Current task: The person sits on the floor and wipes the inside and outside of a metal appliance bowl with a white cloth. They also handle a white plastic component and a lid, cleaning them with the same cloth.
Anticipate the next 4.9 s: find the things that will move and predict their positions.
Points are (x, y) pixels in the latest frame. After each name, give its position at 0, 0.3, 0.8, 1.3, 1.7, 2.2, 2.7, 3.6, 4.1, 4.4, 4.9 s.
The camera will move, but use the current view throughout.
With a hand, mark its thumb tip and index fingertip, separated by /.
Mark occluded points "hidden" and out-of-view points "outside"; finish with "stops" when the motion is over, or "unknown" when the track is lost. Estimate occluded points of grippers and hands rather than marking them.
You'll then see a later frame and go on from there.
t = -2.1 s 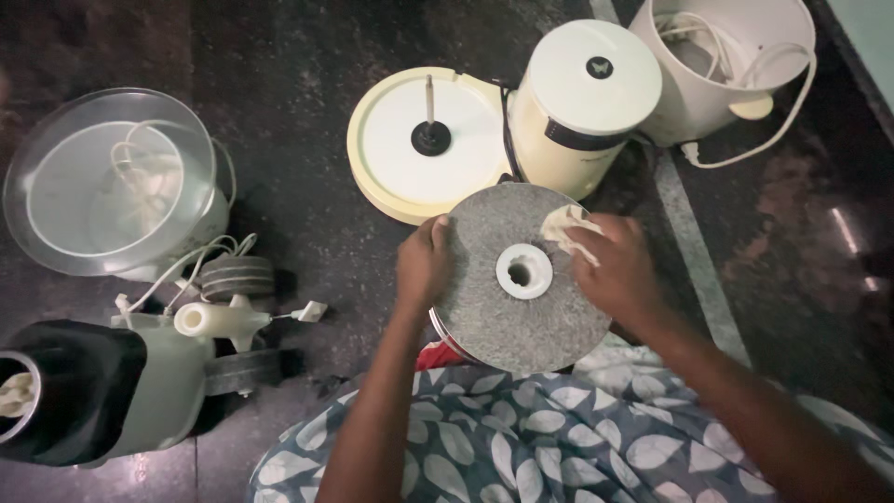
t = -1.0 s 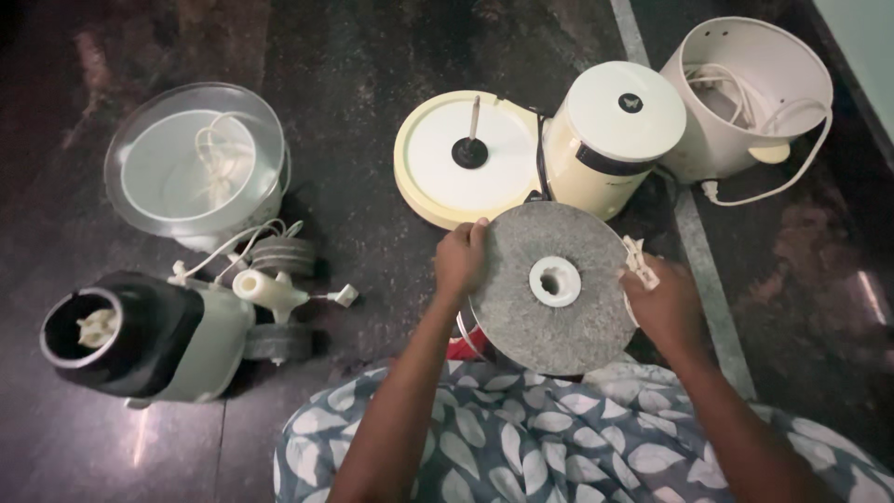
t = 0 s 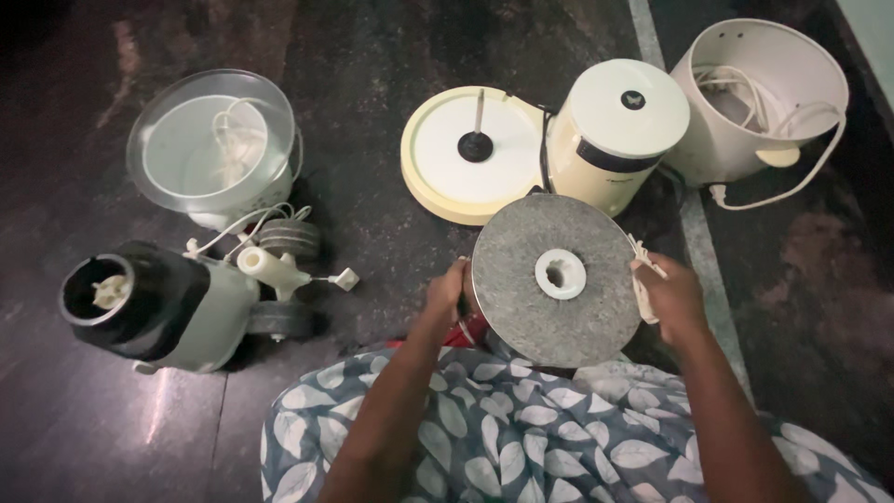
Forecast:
steel grinder drum with stone base: (550, 285) (561, 288) (568, 301) (558, 330) (550, 304) (529, 279) (528, 256) (527, 267) (527, 267) (528, 264) (533, 268)
white cloth: (644, 279) hidden hidden hidden hidden hidden hidden (618, 258) (614, 261) (620, 243) (539, 239)
left hand: (461, 261)/(458, 283) (463, 257)/(471, 268) (465, 240)/(477, 248) (540, 271)/(497, 279) (566, 290)/(519, 291) (548, 277)/(514, 269) (484, 225)/(479, 204) (449, 243)/(457, 209) (452, 243)/(455, 225) (461, 245)/(456, 227) (465, 230)/(462, 216)
right hand: (636, 268)/(638, 261) (619, 267)/(599, 271) (612, 265)/(583, 269) (627, 298)/(589, 297) (627, 254)/(583, 253) (593, 260)/(579, 244) (597, 273)/(590, 253) (599, 270)/(598, 249) (601, 273)/(602, 252) (595, 261)/(613, 241) (557, 267)/(545, 250)

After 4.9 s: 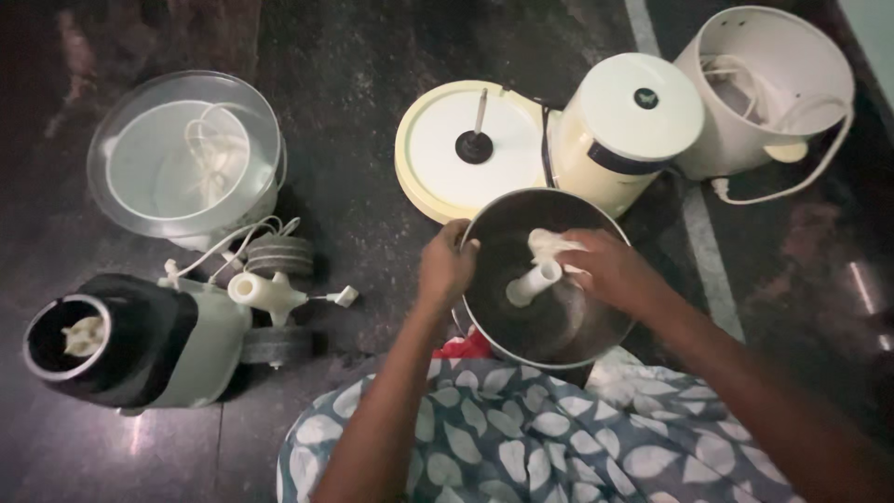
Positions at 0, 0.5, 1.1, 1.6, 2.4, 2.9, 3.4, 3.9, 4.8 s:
steel grinder drum with stone base: (546, 279) (553, 276) (550, 281) (549, 282) (547, 272) (567, 268) (567, 268) (567, 268) (552, 282)
white cloth: (553, 250) (572, 239) (587, 241) (600, 242) (529, 346) (541, 338) (537, 338) (534, 335) (461, 207)
left hand: (474, 242)/(469, 227) (463, 249)/(475, 215) (461, 249)/(471, 215) (463, 250)/(474, 217) (480, 235)/(467, 216) (546, 350)/(550, 326) (546, 412)/(550, 386) (510, 371)/(516, 353) (469, 247)/(473, 232)
right hand: (573, 279)/(560, 262) (531, 255)/(527, 244) (470, 282)/(471, 277) (548, 267)/(544, 251) (534, 355)/(514, 337) (566, 393)/(547, 337) (557, 390)/(538, 340) (553, 385)/(533, 332) (500, 240)/(468, 213)

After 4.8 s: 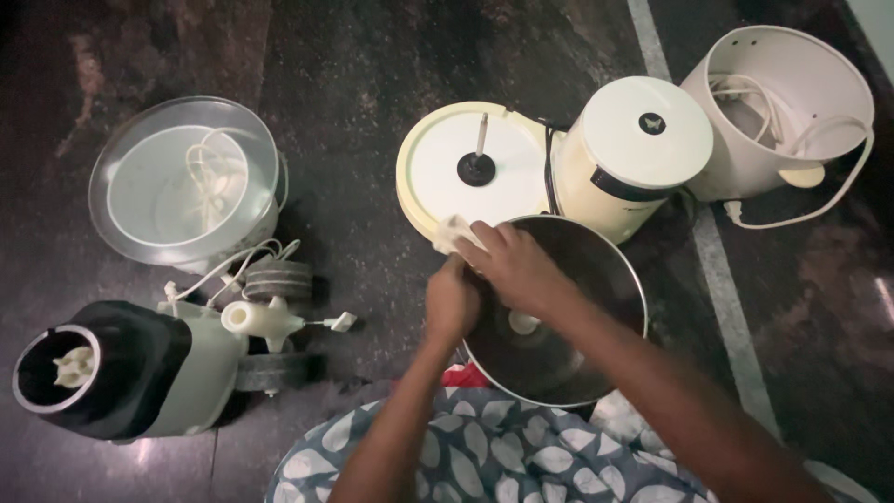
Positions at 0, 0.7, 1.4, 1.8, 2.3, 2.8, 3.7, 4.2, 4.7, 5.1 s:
white cloth: (455, 236) (606, 280) (574, 263) (504, 313) (522, 332) (537, 324) (574, 298) (507, 264) (583, 345) (509, 271)
right hand: (495, 270)/(463, 242) (608, 303)/(611, 267) (556, 265)/(564, 250) (506, 301)/(506, 305) (546, 342)/(529, 328) (482, 332)/(487, 330) (563, 377)/(562, 370) (483, 315)/(484, 310) (573, 371)/(564, 357) (522, 291)/(514, 273)

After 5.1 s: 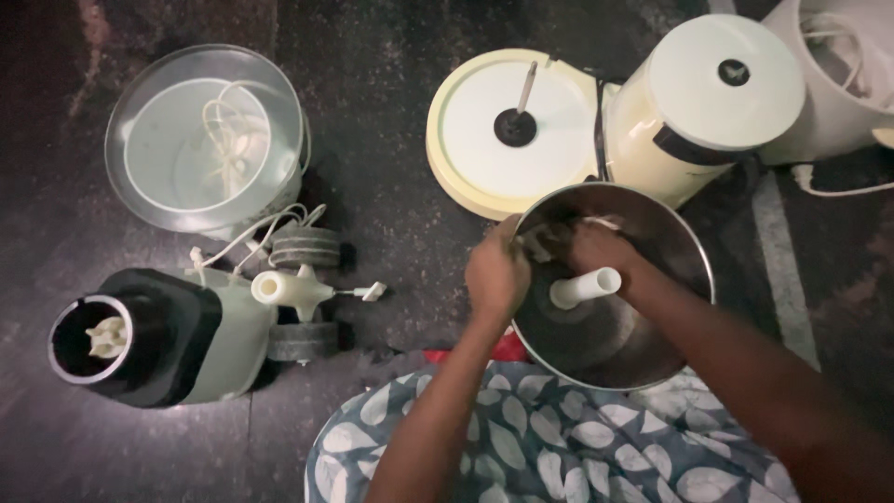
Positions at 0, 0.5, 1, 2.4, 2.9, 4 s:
white cloth: (550, 240) (539, 294) (683, 340) (693, 317) (701, 306) (705, 322)
left hand: (514, 244)/(518, 217) (519, 222)/(522, 217) (518, 252)/(523, 216) (620, 325)/(642, 292) (584, 289)/(589, 249) (514, 249)/(514, 228)
right hand: (564, 262)/(555, 242) (530, 273)/(528, 278) (708, 332)/(701, 322) (693, 331)/(698, 297) (692, 353)/(697, 291) (730, 376)/(708, 332)

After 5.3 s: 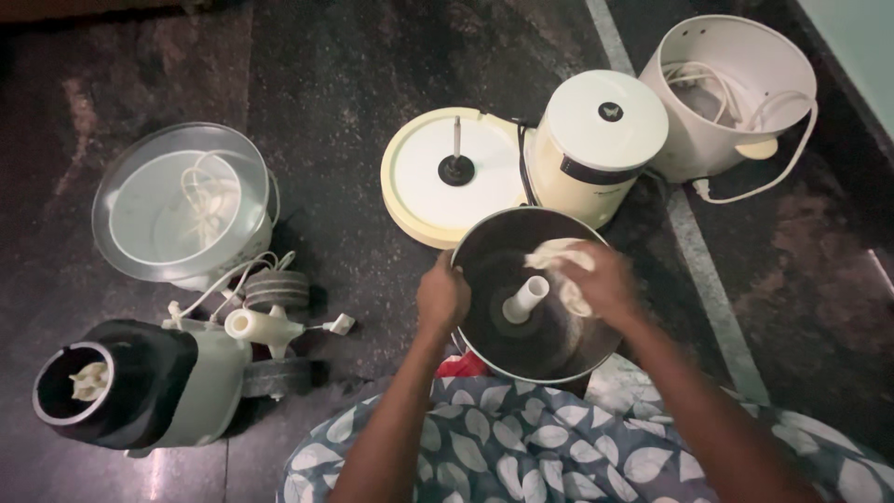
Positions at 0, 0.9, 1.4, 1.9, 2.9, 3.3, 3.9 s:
white cloth: (564, 267) (572, 277) (551, 278) (550, 289) (563, 309) (576, 314) (513, 287)
right hand: (553, 265)/(558, 251) (558, 273)/(572, 251) (550, 308)/(535, 291) (545, 314)/(537, 299) (533, 277)/(535, 281) (547, 289)/(547, 263) (522, 298)/(525, 266)

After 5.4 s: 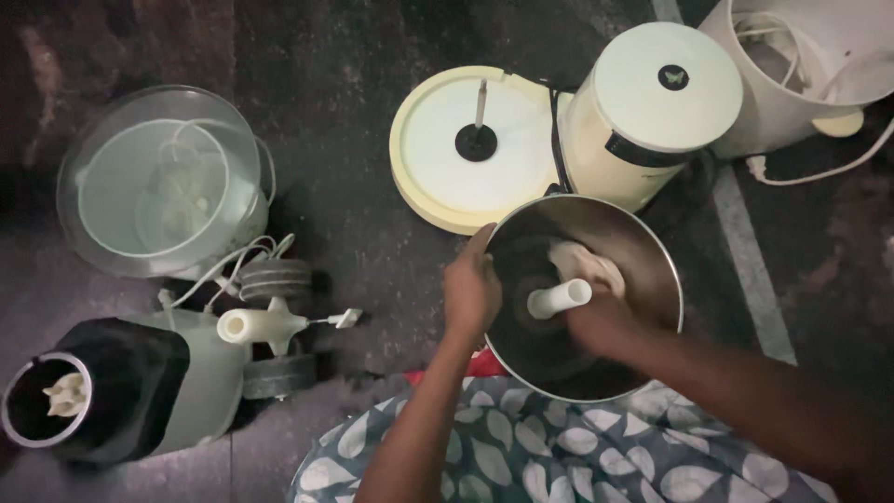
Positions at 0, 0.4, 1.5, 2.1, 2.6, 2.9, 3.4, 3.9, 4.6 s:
white cloth: (587, 267) (512, 239) (627, 235) (622, 277) (598, 251) (557, 258) (551, 341) (561, 257) hidden
right hand: (555, 307)/(554, 294) (485, 278)/(485, 265) (645, 276)/(633, 246) (629, 343)/(618, 288) (605, 293)/(599, 263) (559, 306)/(562, 249) (560, 364)/(552, 327) (578, 314)/(580, 273) (509, 326)/(508, 312)

